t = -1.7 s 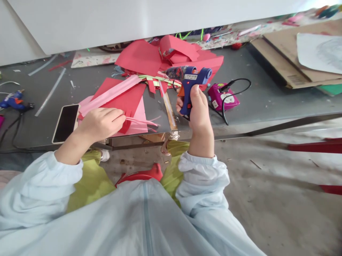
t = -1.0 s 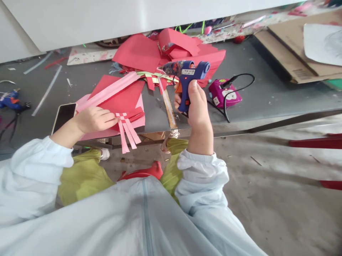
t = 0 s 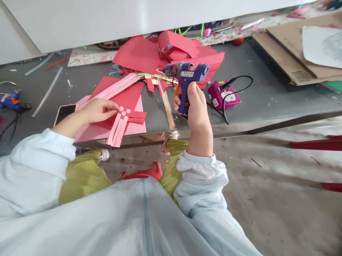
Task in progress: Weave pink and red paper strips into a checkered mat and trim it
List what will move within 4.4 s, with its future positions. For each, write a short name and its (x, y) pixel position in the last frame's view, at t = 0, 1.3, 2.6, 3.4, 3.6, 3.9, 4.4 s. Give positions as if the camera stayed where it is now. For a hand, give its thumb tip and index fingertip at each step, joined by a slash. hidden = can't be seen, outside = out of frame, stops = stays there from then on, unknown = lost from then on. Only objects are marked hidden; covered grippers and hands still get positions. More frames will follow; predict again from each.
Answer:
blue hot glue gun: (186, 77) (167, 81) (165, 81) (150, 103) (148, 106) stops
left hand: (116, 112)/(119, 112) (124, 117)/(130, 116) (124, 121)/(133, 114) (124, 119)/(131, 111) stops
right hand: (196, 79)/(179, 94) (177, 81)/(163, 97) (177, 78)/(161, 97) (151, 100)/(157, 116) (147, 103)/(155, 118) stops

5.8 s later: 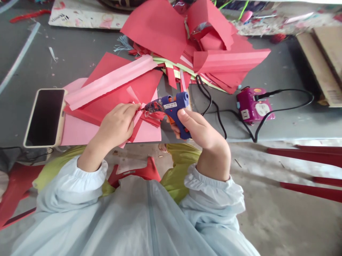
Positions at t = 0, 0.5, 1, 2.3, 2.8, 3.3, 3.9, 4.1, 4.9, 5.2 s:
blue hot glue gun: (172, 109) (181, 107) (208, 90) (199, 93) (198, 94) (198, 94) (196, 95) (194, 95) stops
left hand: (132, 117)/(141, 106) (132, 117)/(140, 108) (130, 117)/(138, 111) (132, 119)/(140, 110) (133, 119)/(140, 111) (132, 119)/(141, 112) (133, 118)/(141, 109) (132, 119)/(140, 113) stops
right hand: (176, 107)/(177, 126) (188, 107)/(180, 124) (221, 91)/(196, 111) (211, 94)/(188, 112) (211, 95)/(188, 112) (209, 95)/(187, 113) (207, 96)/(190, 115) (204, 96)/(187, 115) (203, 97)/(184, 114) (203, 97)/(183, 114)

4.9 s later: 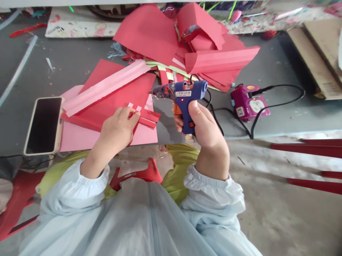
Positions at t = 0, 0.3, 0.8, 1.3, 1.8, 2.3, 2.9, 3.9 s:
blue hot glue gun: (183, 98) (183, 98) (182, 98) (183, 96) (180, 96) (166, 106) (159, 123) (159, 123)
pink and red woven paper mat: (134, 114) (134, 114) (134, 115) (134, 114) (136, 114) (117, 112) (108, 118) (115, 120)
left hand: (127, 122)/(136, 116) (128, 123)/(137, 116) (132, 120)/(136, 114) (123, 119)/(130, 102) (132, 118)/(135, 95) (118, 118)/(109, 97) (110, 125)/(98, 107) (129, 131)/(118, 113)
right hand: (192, 99)/(177, 116) (192, 99)/(176, 116) (191, 99)/(175, 115) (190, 97)/(178, 111) (176, 107)/(178, 96) (168, 114)/(169, 104) (138, 124)/(139, 121) (127, 112)/(135, 118)

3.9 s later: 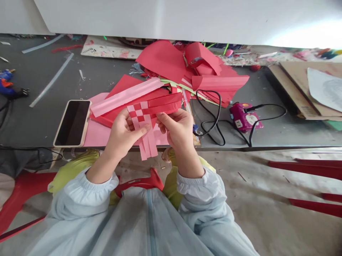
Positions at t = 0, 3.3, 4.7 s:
pink and red woven paper mat: (143, 118) (150, 108) (146, 109)
left hand: (154, 127)/(143, 114) (143, 119)/(140, 129) (154, 131)/(149, 124)
right hand: (157, 111)/(158, 118) (162, 107)/(165, 123) (156, 107)/(158, 123)

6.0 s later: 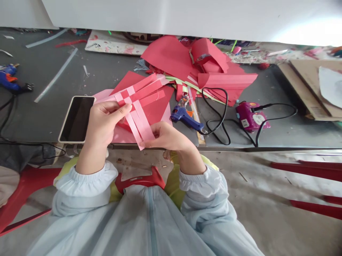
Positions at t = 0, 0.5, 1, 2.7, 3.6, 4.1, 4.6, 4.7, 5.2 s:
pink and red woven paper mat: (130, 102) (113, 94) (137, 111) (144, 136) (136, 121) (137, 124) (138, 124) (137, 123) (138, 114)
left hand: (133, 105)/(124, 116) (117, 99)/(111, 105) (139, 115)/(133, 119) (145, 135)/(137, 138) (138, 128)/(134, 125) (141, 125)/(137, 122) (141, 116)/(139, 118) (141, 116)/(139, 117) (144, 109)/(139, 109)
right hand: (139, 146)/(151, 146) (151, 159)/(161, 161) (148, 119)/(147, 123) (149, 137)/(156, 137) (187, 99)/(185, 99) (162, 115)/(163, 120) (162, 112)/(164, 120) (162, 112)/(162, 118) (152, 113)/(153, 121)

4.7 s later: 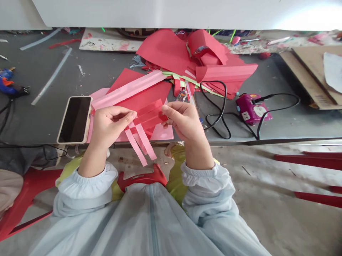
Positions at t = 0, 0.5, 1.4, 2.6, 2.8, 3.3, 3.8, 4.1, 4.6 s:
pink and red woven paper mat: (134, 122) (134, 112) (141, 111) (142, 110) (142, 109) (141, 109) (141, 109) (143, 111) (145, 113)
left hand: (137, 114)/(136, 116) (139, 107)/(135, 107) (153, 120)/(149, 118) (156, 122)/(149, 119) (155, 122)/(149, 119) (151, 117)/(146, 117) (151, 117)/(146, 116) (153, 118)/(147, 116) (156, 120)/(150, 116)
right hand: (158, 109)/(159, 115) (148, 110)/(150, 119) (150, 106)/(153, 118) (150, 106)/(154, 121) (150, 105)/(154, 121) (149, 104)/(156, 120) (153, 101)/(157, 117) (154, 100)/(162, 113) (151, 104)/(159, 114)

